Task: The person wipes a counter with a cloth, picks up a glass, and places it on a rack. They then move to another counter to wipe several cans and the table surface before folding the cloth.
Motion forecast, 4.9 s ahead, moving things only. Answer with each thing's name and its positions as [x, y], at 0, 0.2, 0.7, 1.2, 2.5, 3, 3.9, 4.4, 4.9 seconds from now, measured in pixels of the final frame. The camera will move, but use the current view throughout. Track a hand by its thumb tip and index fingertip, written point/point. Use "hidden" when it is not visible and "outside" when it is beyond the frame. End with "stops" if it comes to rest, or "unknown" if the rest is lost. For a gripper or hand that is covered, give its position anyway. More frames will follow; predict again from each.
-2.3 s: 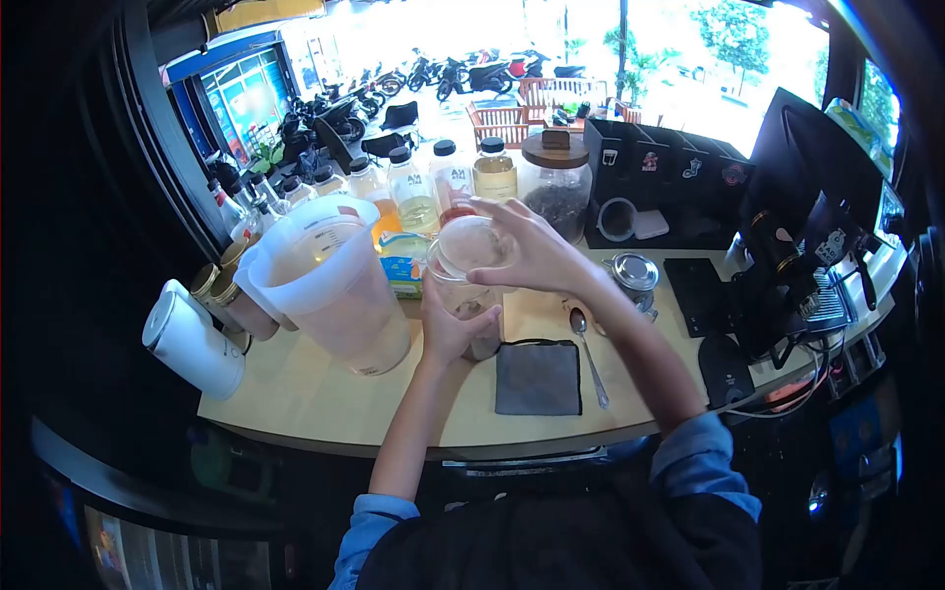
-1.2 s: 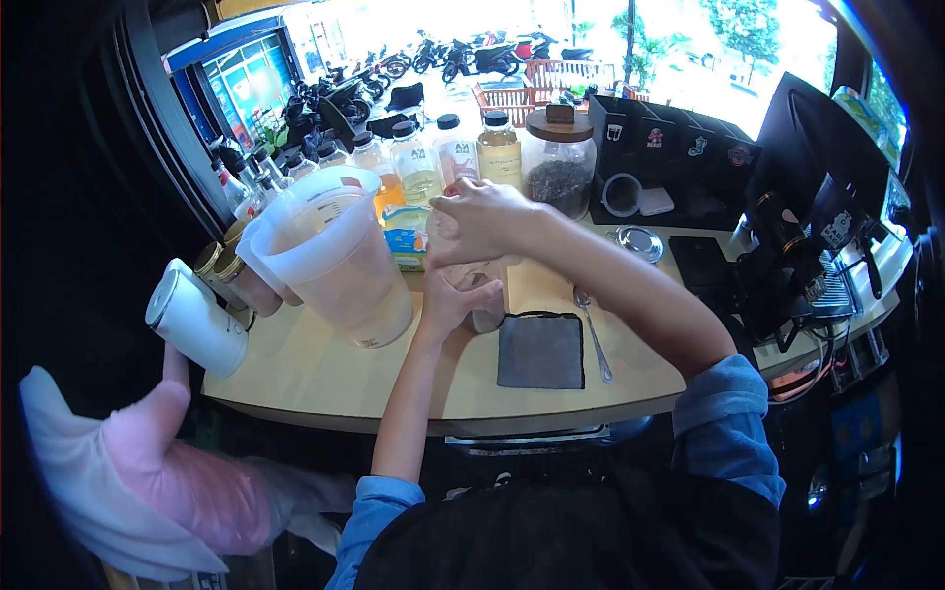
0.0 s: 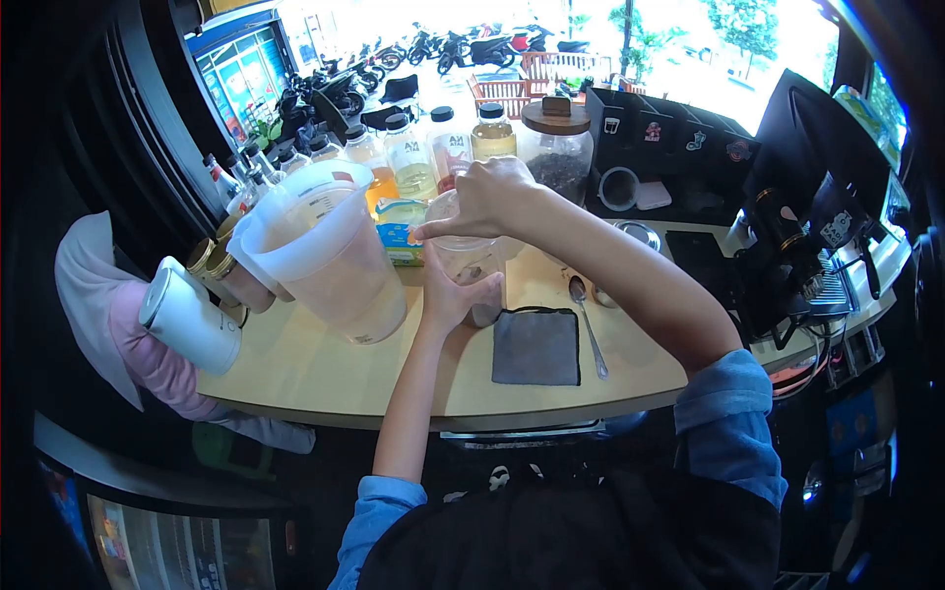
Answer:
clear plastic jar: [471, 276] [472, 274] [473, 272] [471, 272] [510, 217] stops
translucent jar lid: [450, 217] [458, 218] [452, 217] [455, 218] [506, 165] stops
steel mug with coffee drip filter: [628, 257] [628, 257] [628, 257] [628, 257] [630, 260] [599, 236] [588, 232] stops
gray cloth: [536, 347] [536, 347] [536, 347] [536, 347] [536, 347] [538, 345] [540, 310] [532, 301] [540, 310]
long metal spoon: [588, 324] [588, 324] [588, 324] [588, 324] [588, 324] [588, 324] [597, 308] [591, 316] [581, 298]
left hand: [499, 276]/[449, 225] [497, 274]/[448, 218] [500, 276]/[444, 224] [497, 272]/[440, 226] [536, 219]/[465, 185] [529, 327]/[506, 299] [521, 290]/[506, 266] [559, 333]/[553, 313] [562, 341]/[556, 325]
right hand: [445, 248]/[452, 187] [468, 259]/[438, 209] [451, 249]/[433, 202] [455, 255]/[429, 205] [650, 286]/[648, 280] [621, 254]/[618, 269] [619, 327]/[621, 327] [609, 337]/[616, 331] [599, 319]/[599, 319]

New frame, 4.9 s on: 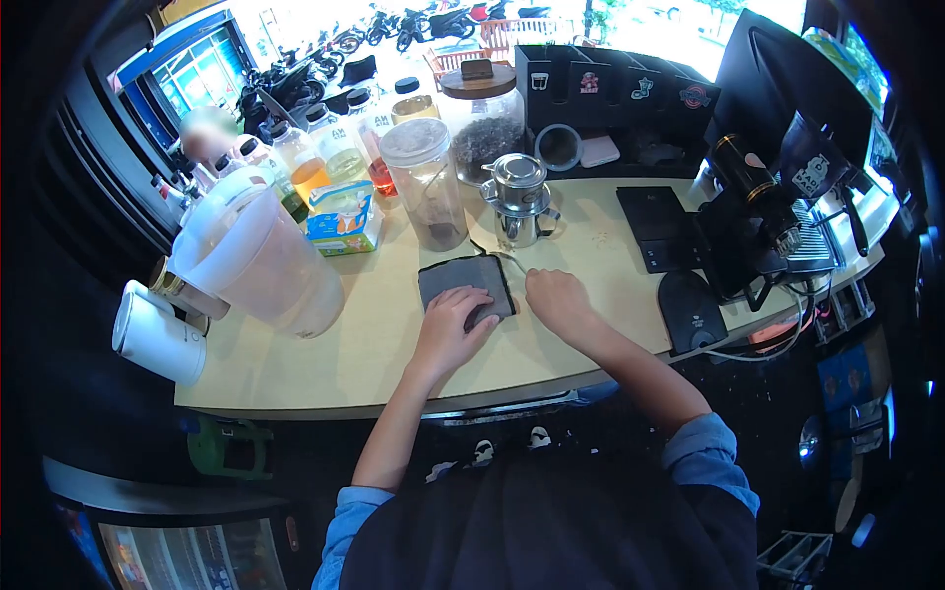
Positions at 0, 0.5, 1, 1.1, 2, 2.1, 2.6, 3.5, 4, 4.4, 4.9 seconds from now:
gray cloth: [467, 288] [461, 287] [456, 283] [456, 283] [462, 285] [462, 287] [488, 351] outside outside outside hidden
left hand: [493, 318]/[487, 302] [487, 316]/[484, 300] [471, 323]/[454, 288] [471, 323]/[455, 287] [457, 319]/[451, 307] [438, 297]/[435, 291] [475, 317]/[471, 303] outside outside outside outside
right hand: [538, 290]/[539, 290] [507, 299]/[511, 279] [482, 325]/[480, 287] [482, 325]/[480, 287] [498, 334]/[490, 300] [495, 335]/[491, 291] [476, 393]/[512, 315] outside outside outside outside

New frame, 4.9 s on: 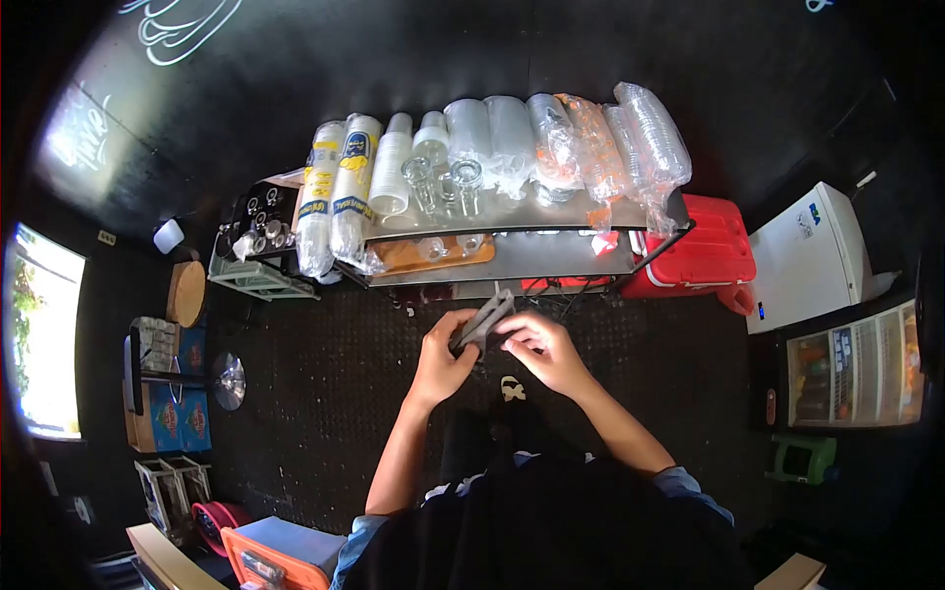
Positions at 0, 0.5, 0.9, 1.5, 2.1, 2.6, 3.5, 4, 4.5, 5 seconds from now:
gray cloth: [484, 322] [474, 271] [504, 219] [511, 207] [528, 197] [532, 199] [536, 206] stops
glass mug: [424, 183] [424, 183] [424, 183] [424, 183] [424, 183] [424, 183] [424, 177] [423, 189] [275, 275] [217, 284]
glass mug: [464, 184] [464, 184] [464, 184] [464, 184] [464, 184] [464, 184] [460, 185] [474, 194] [382, 209] [270, 222]
left hand: [471, 347]/[475, 314] [456, 275]/[457, 237] [479, 214]/[473, 189] [493, 183]/[494, 182] [454, 223]/[452, 209] [452, 231]/[447, 219] [433, 185]/[412, 154] [430, 191]/[409, 164] [266, 286]/[241, 274] [204, 297]/[184, 286]
right hand: [504, 357]/[494, 326] [483, 276]/[490, 263] [515, 212]/[519, 205] [514, 206]/[524, 189] [517, 216]/[520, 197] [514, 224]/[516, 203] [460, 196]/[456, 163] [475, 199]/[481, 166] [371, 218]/[386, 182] [245, 223]/[262, 199]

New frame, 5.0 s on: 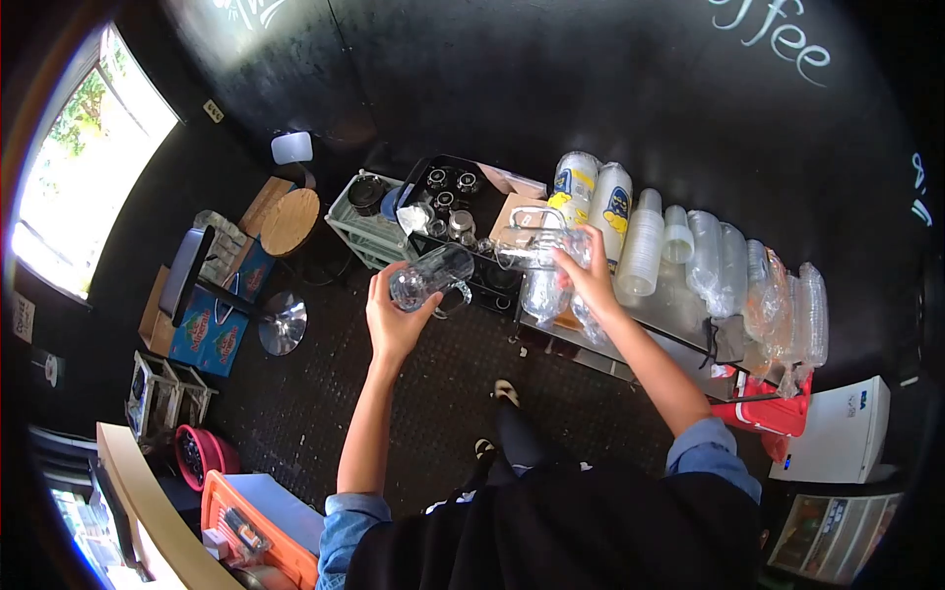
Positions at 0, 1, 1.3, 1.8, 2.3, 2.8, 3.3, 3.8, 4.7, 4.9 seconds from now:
glass mug: [433, 276] [479, 206] [488, 204] [488, 213] [484, 211] [480, 212] [463, 225] [463, 225] hidden hidden
glass mug: [540, 245] [482, 196] [488, 196] [489, 197] [491, 195] [487, 201] [487, 201] [487, 201] hidden hidden
left hand: [435, 297]/[403, 264] [476, 207]/[476, 181] [482, 204]/[487, 180] [483, 211]/[485, 188] [483, 216]/[481, 187] [486, 224]/[484, 196] [432, 369]/[428, 353] [433, 445]/[432, 437] [721, 373]/[727, 349] [718, 363]/[720, 338]
right hand: [558, 249]/[577, 228] [489, 195]/[480, 172] [496, 191]/[487, 169] [496, 193]/[485, 172] [494, 199]/[491, 177] [487, 213]/[485, 193] [554, 373]/[562, 377] [581, 546]/[581, 551] [728, 400]/[738, 388] [734, 352]/[749, 343]

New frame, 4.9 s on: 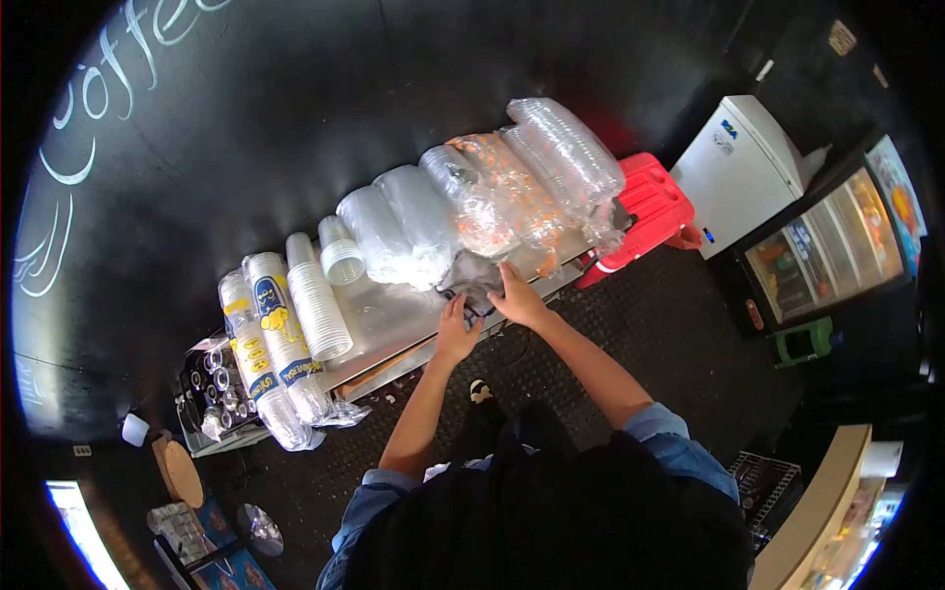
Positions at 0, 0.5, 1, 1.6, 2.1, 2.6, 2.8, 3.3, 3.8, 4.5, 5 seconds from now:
gray cloth: [472, 280] [470, 283] [614, 253] [623, 247] [554, 221] [532, 242] [524, 244] [503, 255] [500, 256] [502, 258] [576, 199]
bagged stack of clear lids: [569, 152] [569, 152] [569, 152] [569, 152] [570, 151] [559, 155] [558, 150] [488, 157] [479, 177] [499, 162] [499, 162]
left hand: [480, 320]/[462, 294] [472, 295]/[441, 265] [616, 250]/[605, 243] [635, 242]/[625, 230] [555, 201]/[547, 194] [511, 209]/[507, 202] [501, 214]/[497, 208] [477, 232]/[474, 225] [474, 235]/[469, 226] [479, 235]/[473, 226] [572, 170]/[561, 164]
right hand: [487, 295]/[501, 263] [486, 274]/[493, 264] [636, 240]/[637, 229] [640, 243]/[631, 210] [594, 158]/[606, 118] [568, 169]/[577, 113] [570, 150]/[581, 111] [512, 156]/[507, 140] [525, 183]/[522, 157] [505, 216]/[501, 189] [560, 195]/[550, 176]

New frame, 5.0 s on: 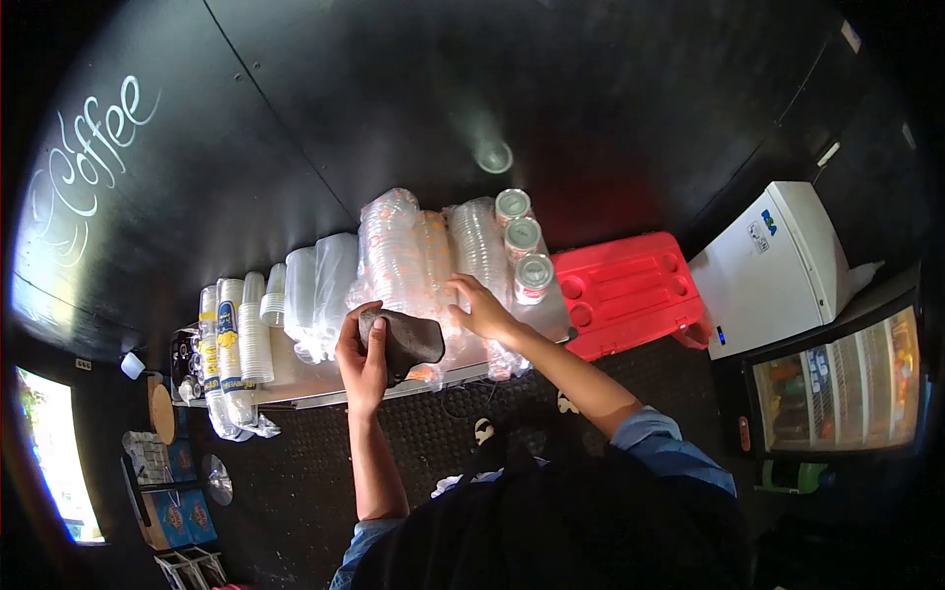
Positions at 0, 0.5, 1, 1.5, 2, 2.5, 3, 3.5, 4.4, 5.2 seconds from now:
gray cloth: [403, 341] [523, 313] [421, 347] [404, 352] [392, 349] [277, 406] [290, 386] [390, 288] [405, 285] [405, 285]
bagged stack of clear lids: [480, 257] [480, 257] [476, 255] [476, 264] [465, 257] [333, 287] [337, 291] [340, 271] stops
stacked milk cans: [533, 277] [533, 277] [533, 277] [533, 277] [533, 277] [533, 277] [533, 277] [533, 277] [546, 282] [645, 284]
stacked milk cans: [521, 239] [521, 239] [521, 239] [521, 239] [521, 239] [521, 239] [521, 239] [521, 239] [522, 236] [633, 264]
left hand: [378, 320]/[379, 306] [514, 294]/[502, 274] [390, 332]/[386, 315] [371, 324]/[372, 311] [350, 326]/[353, 314] [247, 400]/[247, 387] [262, 375]/[258, 362] [352, 280]/[333, 258] [533, 249]/[500, 226] [641, 274]/[622, 255]
right hand: [450, 307]/[447, 282] [528, 310]/[524, 304] [454, 301]/[491, 257] [452, 294]/[499, 260] [483, 289]/[480, 250] [307, 311]/[348, 275] [307, 321]/[330, 280] [385, 274]/[392, 247] [538, 296]/[560, 262] [637, 292]/[650, 269]

